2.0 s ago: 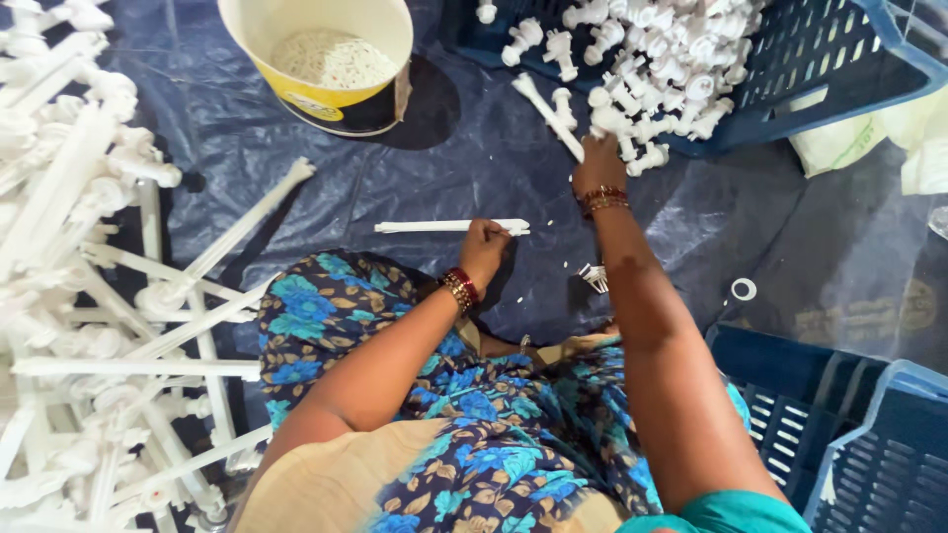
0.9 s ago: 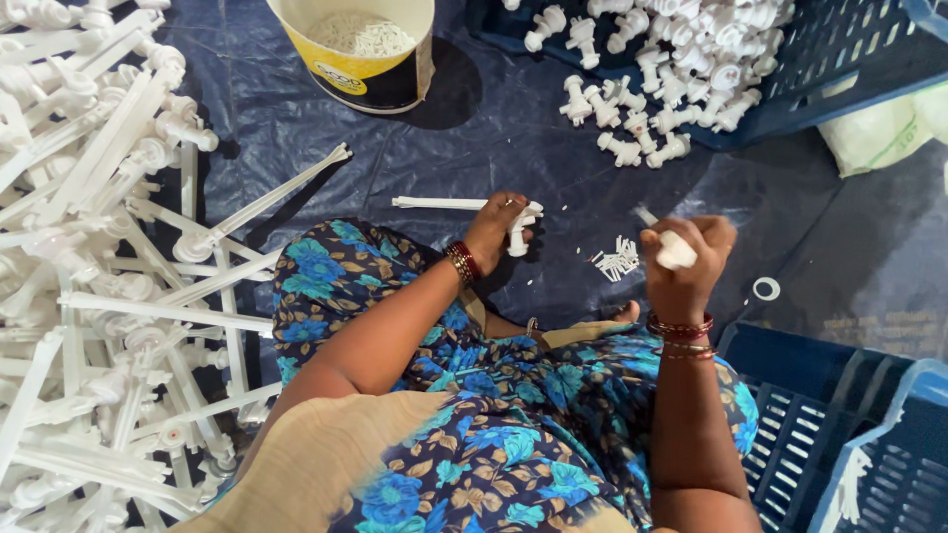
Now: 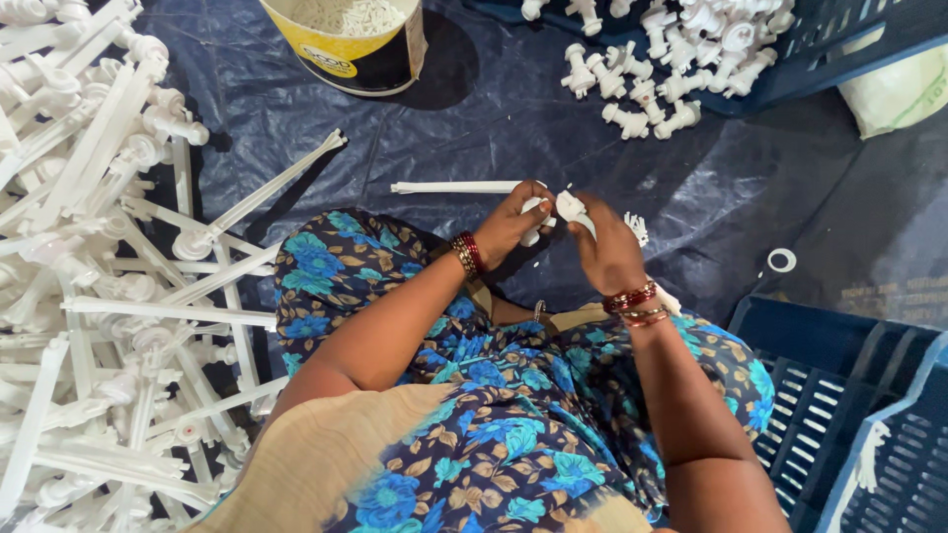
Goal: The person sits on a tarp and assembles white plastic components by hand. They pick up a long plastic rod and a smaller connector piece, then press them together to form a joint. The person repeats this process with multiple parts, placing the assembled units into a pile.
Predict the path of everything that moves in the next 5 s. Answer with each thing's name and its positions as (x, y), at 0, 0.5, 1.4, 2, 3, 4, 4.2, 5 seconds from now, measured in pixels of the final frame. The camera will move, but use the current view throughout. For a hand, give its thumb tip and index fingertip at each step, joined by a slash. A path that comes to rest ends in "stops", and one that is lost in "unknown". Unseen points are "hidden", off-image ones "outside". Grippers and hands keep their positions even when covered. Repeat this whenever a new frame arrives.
long white plastic rod: (615, 252) (621, 242) (640, 230) (628, 229) (652, 224) (607, 144) (617, 143) (619, 166)
white plastic connector: (533, 219) (542, 208) (549, 215) (551, 209) (556, 216) (523, 214) (528, 212) (535, 203)
small white plastic pin: hidden hidden hidden hidden hidden (606, 212) (568, 204) hidden
left hand: (549, 203)/(552, 203) (557, 216)/(556, 198) (564, 223)/(561, 202) (565, 216)/(562, 196) (563, 217)/(558, 206) (514, 184)/(524, 186) (519, 184)/(528, 188) (537, 201)/(539, 189)
right hand: (573, 226)/(577, 200) (572, 222)/(573, 203) (575, 221)/(573, 202) (578, 216)/(573, 201) (575, 219)/(578, 195) (611, 213)/(609, 207) (571, 211)/(576, 204) (552, 213)/(550, 216)

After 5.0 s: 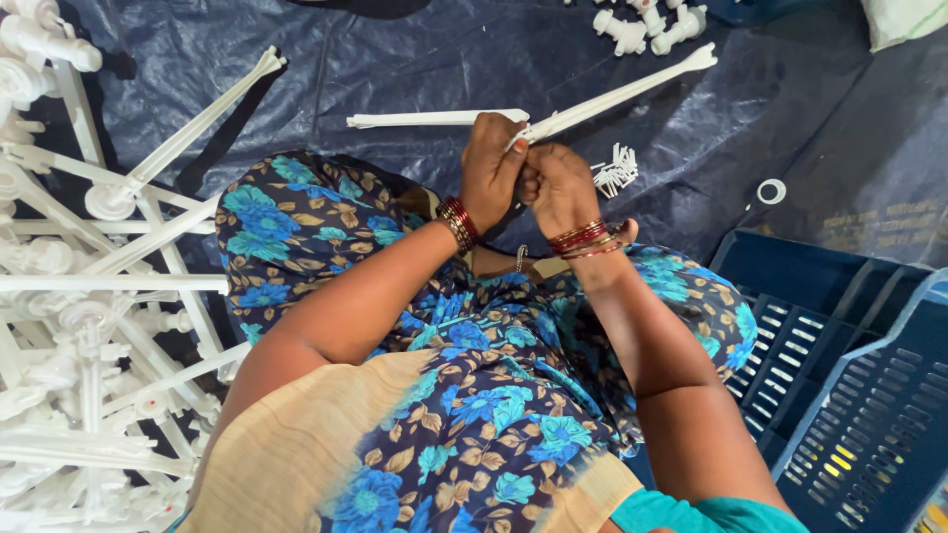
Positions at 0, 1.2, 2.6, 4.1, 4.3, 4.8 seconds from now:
long white plastic rod: (615, 98) (582, 195) hidden hidden hidden hidden
long white plastic rod: (437, 118) (437, 118) (468, 122) (660, 158) (573, 171) (612, 160)
left hand: (521, 142)/(522, 126) (532, 159)/(514, 133) (448, 103)/(440, 103) (493, 111)/(514, 120) (499, 127)/(519, 113) (533, 144)/(532, 103)
right hand: (536, 153)/(533, 157) (515, 156)/(521, 141) (509, 121)/(507, 111) (619, 155)/(654, 143) (536, 169)/(555, 147) (573, 155)/(584, 128)

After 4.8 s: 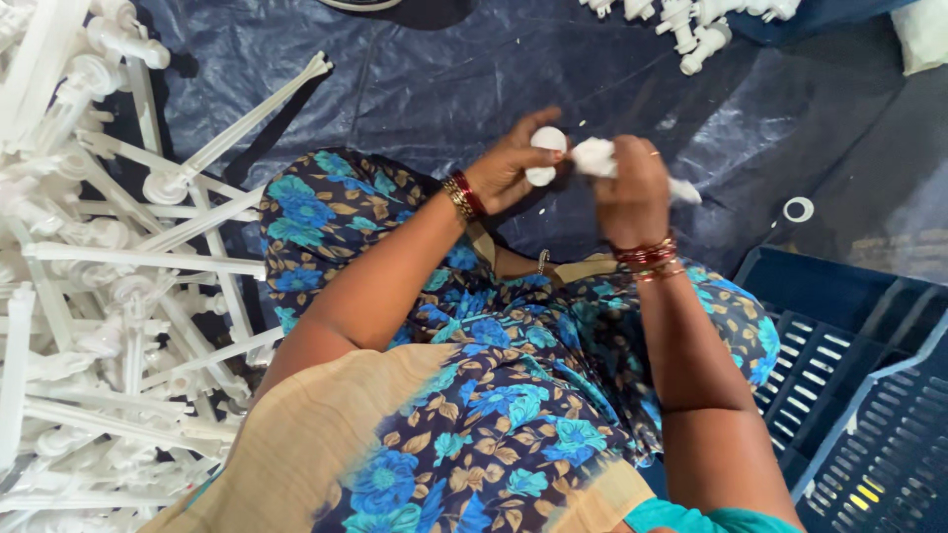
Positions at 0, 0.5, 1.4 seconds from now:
long white plastic rod: (634, 170) (641, 203) (643, 193)
left hand: (557, 153)/(557, 114) (568, 163)/(561, 124) (564, 165)/(570, 140)
right hand: (595, 164)/(606, 138) (590, 166)/(597, 146) (582, 167)/(587, 147)

